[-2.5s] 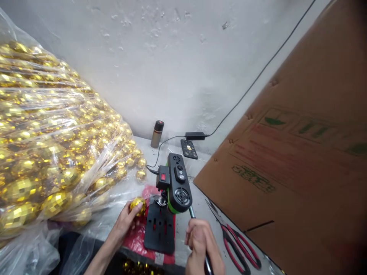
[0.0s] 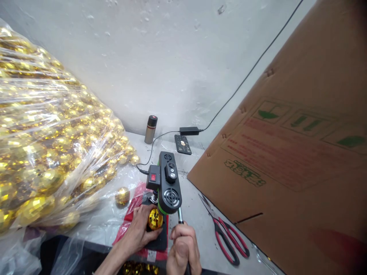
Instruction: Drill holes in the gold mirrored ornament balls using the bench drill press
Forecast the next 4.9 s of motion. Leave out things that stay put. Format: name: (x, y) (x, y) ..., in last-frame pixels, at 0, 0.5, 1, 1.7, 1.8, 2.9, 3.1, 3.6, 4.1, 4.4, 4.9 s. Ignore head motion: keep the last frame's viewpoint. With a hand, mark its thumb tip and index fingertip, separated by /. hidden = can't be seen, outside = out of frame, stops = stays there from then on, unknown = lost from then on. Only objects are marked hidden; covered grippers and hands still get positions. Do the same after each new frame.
gold mirrored ornament ball: (155, 219) (157, 218) (153, 229) hidden hidden hidden hidden hidden hidden hidden hidden
gold mirrored ornament ball: (122, 198) (122, 198) (122, 198) (131, 195) (132, 194) (152, 223) (154, 221) stops
metal drill press lever with black grip: (184, 246) (180, 239) (195, 244) (188, 242) (188, 242) (193, 243) (192, 243) (191, 245) (185, 246) stops
left hand: (156, 228)/(156, 215) (158, 230)/(158, 212) (156, 248)/(151, 216) (139, 193)/(135, 193) (138, 191)/(134, 194) (154, 221)/(152, 204) (155, 220)/(152, 203) (159, 223)/(156, 209) (158, 224)/(155, 212) stops
right hand: (183, 239)/(170, 251) (178, 240)/(165, 248) (191, 220)/(177, 236) (183, 228)/(175, 244) (183, 228)/(175, 244) (187, 223)/(176, 238) (187, 224)/(177, 240) (185, 229)/(176, 243) (183, 239)/(170, 250) stops

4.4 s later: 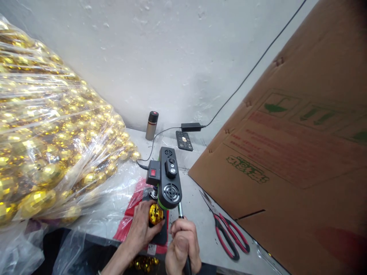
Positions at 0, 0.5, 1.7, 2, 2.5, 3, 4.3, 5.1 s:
gold mirrored ornament ball: (155, 215) (155, 215) (152, 231) outside hidden hidden hidden hidden
gold mirrored ornament ball: hidden hidden hidden hidden hidden (128, 185) (152, 212) (155, 214)
metal drill press lever with black grip: (184, 241) (184, 241) (194, 237) (189, 240) (187, 240) (189, 240) (191, 241) (185, 242)
left hand: (159, 220)/(155, 208) (159, 220)/(155, 207) (155, 232)/(153, 213) (141, 226)/(139, 206) (119, 167)/(121, 165) (129, 185)/(127, 182) (155, 218)/(152, 202) (155, 223)/(156, 207)
right hand: (184, 236)/(170, 246) (182, 235)/(169, 243) (189, 219)/(177, 233) (183, 224)/(172, 238) (182, 227)/(172, 239) (185, 224)/(173, 240) (185, 222)/(176, 238) (182, 233)/(170, 246)

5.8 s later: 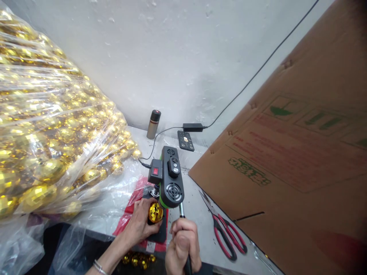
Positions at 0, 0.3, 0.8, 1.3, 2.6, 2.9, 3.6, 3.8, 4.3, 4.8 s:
gold mirrored ornament ball: hidden hidden hidden hidden (124, 176) (134, 199) (153, 211) stops
metal drill press lever with black grip: (185, 241) (185, 241) (184, 239) (178, 235) (187, 235) (189, 237) (189, 238) (191, 238) (184, 238) (184, 239)
left hand: (155, 222)/(157, 205) (155, 222)/(157, 203) (156, 221)/(157, 201) (155, 219)/(157, 201) (129, 179)/(128, 170) (137, 192)/(137, 192) (155, 218)/(153, 201) (158, 217)/(156, 202) (156, 219)/(155, 205) (156, 219)/(155, 206)
right hand: (184, 234)/(171, 243) (183, 234)/(171, 242) (182, 232)/(170, 240) (176, 233)/(165, 236) (183, 221)/(174, 234) (185, 223)/(175, 237) (185, 224)/(173, 234) (185, 225)/(175, 237) (180, 233)/(170, 240) (182, 234)/(170, 241)

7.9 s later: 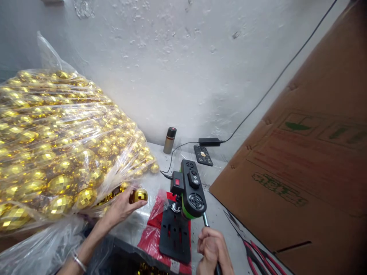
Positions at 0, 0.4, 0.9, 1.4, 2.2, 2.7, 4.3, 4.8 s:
gold mirrored ornament ball: (140, 197) (154, 219) (168, 228) (173, 227) (176, 231) (176, 231) (172, 241) hidden
metal drill press lever with black grip: (213, 248) (212, 252) (220, 250) (219, 251) (213, 257) (212, 258) (217, 244) hidden
left hand: (142, 199)/(141, 189) (160, 220)/(152, 206) (170, 237)/(170, 217) (174, 238)/(177, 220) (178, 241)/(177, 224) (178, 240)/(177, 224) (164, 240)/(164, 216) (144, 175)/(146, 173)
right hand: (208, 235)/(198, 250) (208, 238)/(197, 249) (214, 231)/(203, 244) (213, 232)/(203, 244) (210, 249)/(197, 259) (209, 249)/(197, 259) (214, 226)/(202, 243) unknown

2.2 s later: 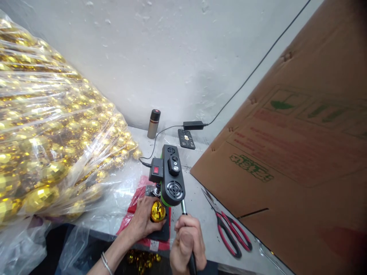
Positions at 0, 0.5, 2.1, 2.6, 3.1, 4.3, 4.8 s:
gold mirrored ornament ball: (158, 212) (158, 212) (153, 222) hidden hidden hidden hidden
gold mirrored ornament ball: hidden hidden hidden hidden (132, 184) (156, 210) (157, 210)
metal drill press lever with black grip: (188, 238) (188, 239) (193, 231) hidden hidden (192, 237) (188, 238)
left hand: (160, 220)/(159, 205) (159, 220)/(159, 205) (146, 223)/(146, 200) (125, 163)/(127, 160) (134, 178)/(137, 179) (157, 218)/(157, 202) (157, 218)/(157, 204)
right hand: (186, 232)/(174, 242) (185, 232)/(173, 241) (191, 214)/(178, 230) unknown

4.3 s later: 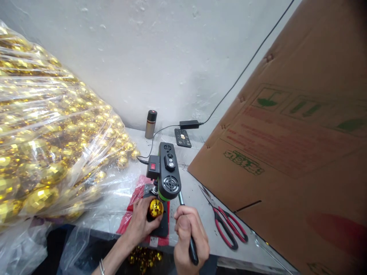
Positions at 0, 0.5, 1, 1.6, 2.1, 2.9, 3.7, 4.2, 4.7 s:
gold mirrored ornament ball: (155, 209) (156, 209) (156, 209) (157, 209) (157, 208) (153, 239) hidden hidden hidden
gold mirrored ornament ball: hidden hidden hidden hidden hidden hidden hidden (135, 195) (151, 205)
metal drill press lever with black grip: (188, 228) (185, 230) (184, 231) (184, 231) (179, 227) (189, 227) (189, 225) stops
left hand: (156, 216)/(156, 201) (156, 216)/(156, 202) (156, 216)/(157, 201) (157, 216)/(157, 200) (159, 216)/(157, 199) (151, 245)/(149, 209) (127, 169)/(130, 170) (135, 190)/(137, 187) (155, 212)/(151, 198)
right hand: (184, 216)/(175, 230) (182, 223)/(171, 233) (182, 224)/(172, 234) (181, 225)/(171, 233) (179, 227)/(168, 233) (186, 209)/(174, 220) unknown

